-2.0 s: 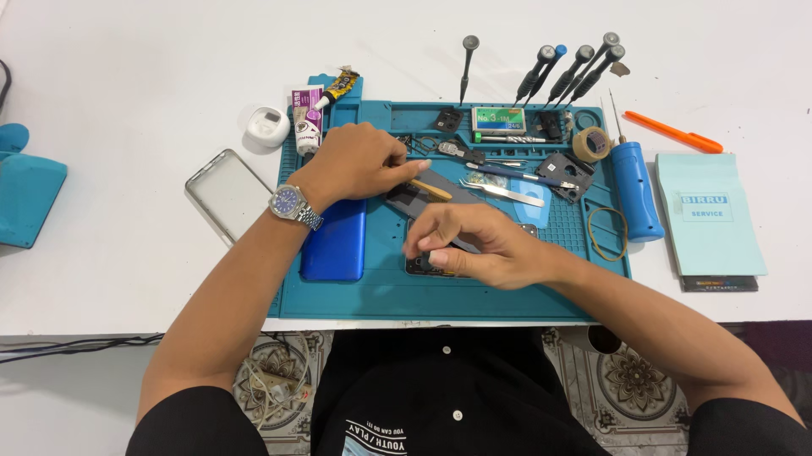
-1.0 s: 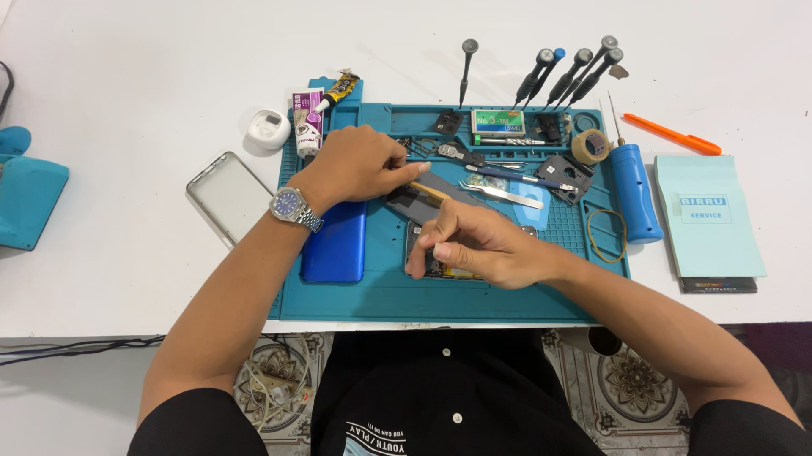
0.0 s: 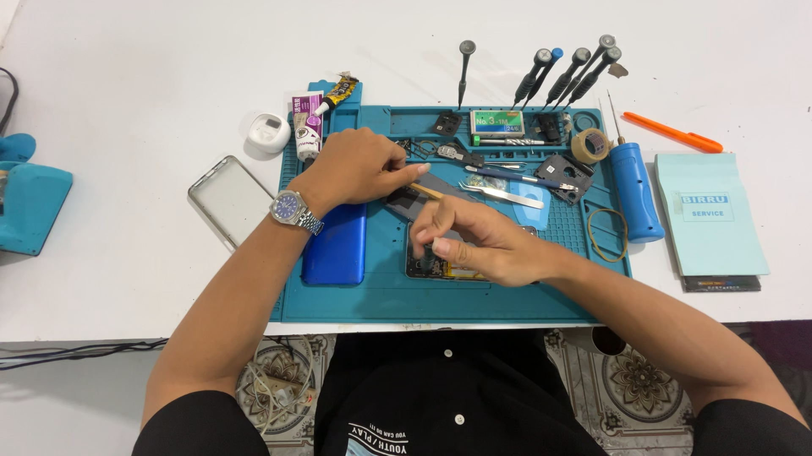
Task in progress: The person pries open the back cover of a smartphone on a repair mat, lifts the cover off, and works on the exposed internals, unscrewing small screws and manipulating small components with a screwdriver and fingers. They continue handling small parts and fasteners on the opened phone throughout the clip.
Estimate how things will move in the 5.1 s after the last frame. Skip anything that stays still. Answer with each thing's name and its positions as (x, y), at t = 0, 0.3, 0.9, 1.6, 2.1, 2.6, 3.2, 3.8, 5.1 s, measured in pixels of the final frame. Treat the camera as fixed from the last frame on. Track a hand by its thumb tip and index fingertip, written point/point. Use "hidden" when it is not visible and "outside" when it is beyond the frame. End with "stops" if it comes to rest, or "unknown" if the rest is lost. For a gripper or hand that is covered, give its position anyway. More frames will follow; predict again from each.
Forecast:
right hand: (436, 247)/(437, 247) (437, 252)/(435, 252) (428, 270)/(426, 259) (421, 283)/(407, 250) (421, 281)/(411, 250) (425, 279)/(414, 253) (422, 284)/(420, 253) (418, 272)/(441, 263) (412, 270)/(412, 247)

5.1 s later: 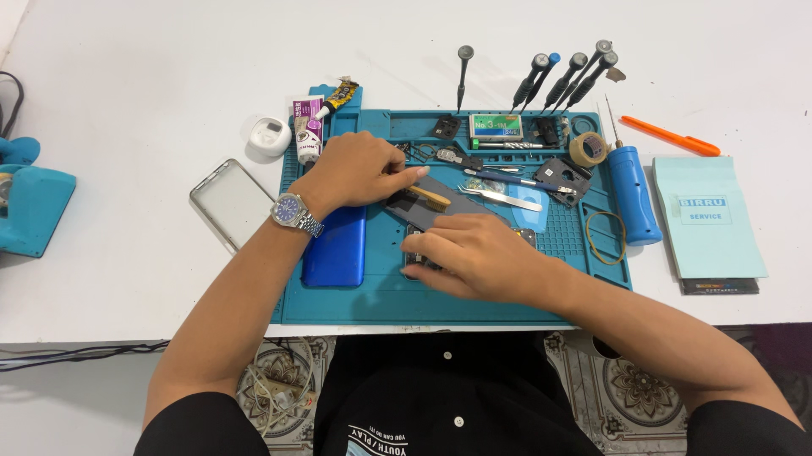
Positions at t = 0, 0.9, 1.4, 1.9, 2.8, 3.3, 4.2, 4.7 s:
right hand: (412, 272)/(413, 250) (416, 264)/(391, 236) (423, 268)/(385, 234) (416, 284)/(413, 245) (437, 286)/(397, 271) (420, 282)/(414, 246) (434, 296)/(428, 289) (429, 299)/(452, 266)

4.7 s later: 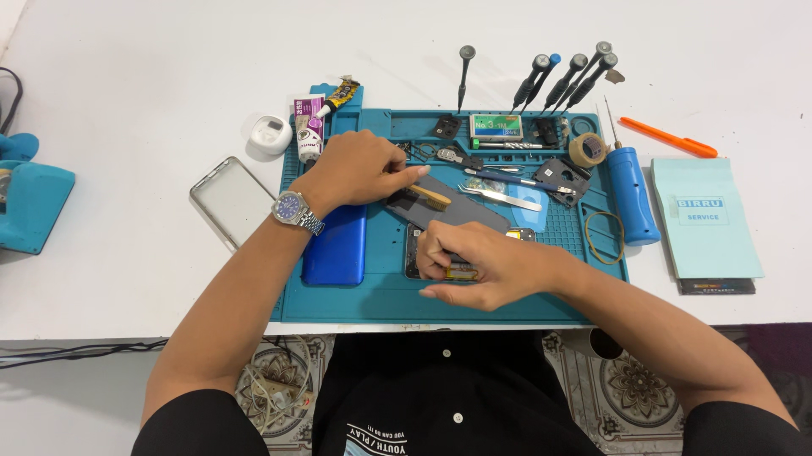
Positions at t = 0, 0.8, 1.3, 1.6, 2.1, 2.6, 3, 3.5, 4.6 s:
right hand: (428, 298)/(452, 265) (428, 277)/(430, 259) (420, 292)/(421, 264) (419, 278)/(430, 243) (421, 280)/(420, 257) (426, 285)/(418, 268) (418, 289)/(420, 256) (425, 276)/(424, 260) (438, 255)/(428, 245)

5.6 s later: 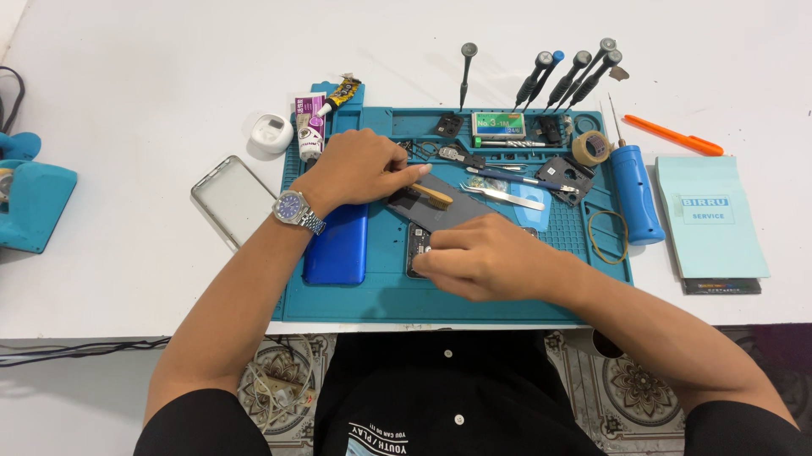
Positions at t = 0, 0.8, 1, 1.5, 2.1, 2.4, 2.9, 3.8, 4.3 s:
right hand: (432, 275)/(424, 268) (434, 272)/(424, 253) (432, 269)/(425, 247) (435, 269)/(423, 254) (432, 275)/(425, 252) (430, 270)/(427, 245) (428, 269)/(424, 242) (438, 267)/(426, 249) (439, 274)/(425, 256)

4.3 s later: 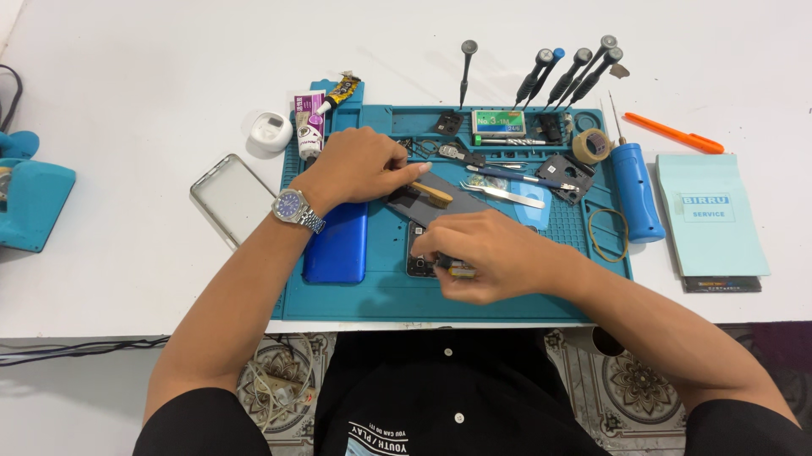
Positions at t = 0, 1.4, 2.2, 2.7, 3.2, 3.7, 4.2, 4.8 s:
wooden-handled brush: (430, 191) (431, 192) (430, 191) (431, 193) (430, 191) (419, 223) (418, 265) (426, 244)
left hand: (424, 171)/(382, 186) (424, 171)/(382, 186) (425, 171)/(383, 185) (424, 171)/(384, 186) (423, 171)/(381, 186) (436, 207)/(398, 200) (431, 242)/(395, 217) (427, 208)/(397, 200)
right hand: (439, 272)/(425, 254) (427, 272)/(418, 242) (436, 266)/(416, 243) (444, 270)/(418, 245) (429, 267)/(420, 239) (426, 272)/(420, 243) (432, 269)/(420, 239) (427, 271)/(426, 244)

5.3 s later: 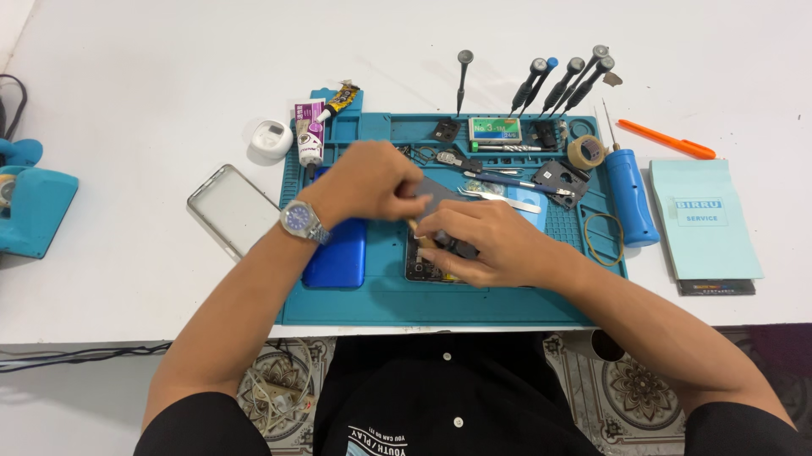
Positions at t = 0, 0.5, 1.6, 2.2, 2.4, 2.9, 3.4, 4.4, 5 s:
wooden-handled brush: (420, 236) (415, 218) (420, 215) (424, 201) (426, 198) (431, 165) (432, 177) (365, 90) hidden
dark grey phone back cover: (441, 198) (441, 198) (441, 198) (441, 198) (441, 198) (441, 218) (445, 217) (404, 113) (386, 112)
left hand: (423, 203)/(391, 198) (423, 191)/(383, 195) (429, 181)/(395, 184) (424, 168)/(388, 172) (423, 166)/(390, 169) (430, 143)/(393, 153) (435, 223)/(423, 175) (416, 147)/(416, 138) (404, 118)/(408, 109)
right hand: (427, 258)/(426, 240) (443, 274)/(419, 253) (426, 274)/(432, 251) (452, 199)/(469, 200) (446, 205)/(462, 203) (434, 224)/(448, 212) (433, 222)/(445, 206) (464, 168)/(456, 152) (458, 194)/(455, 178)

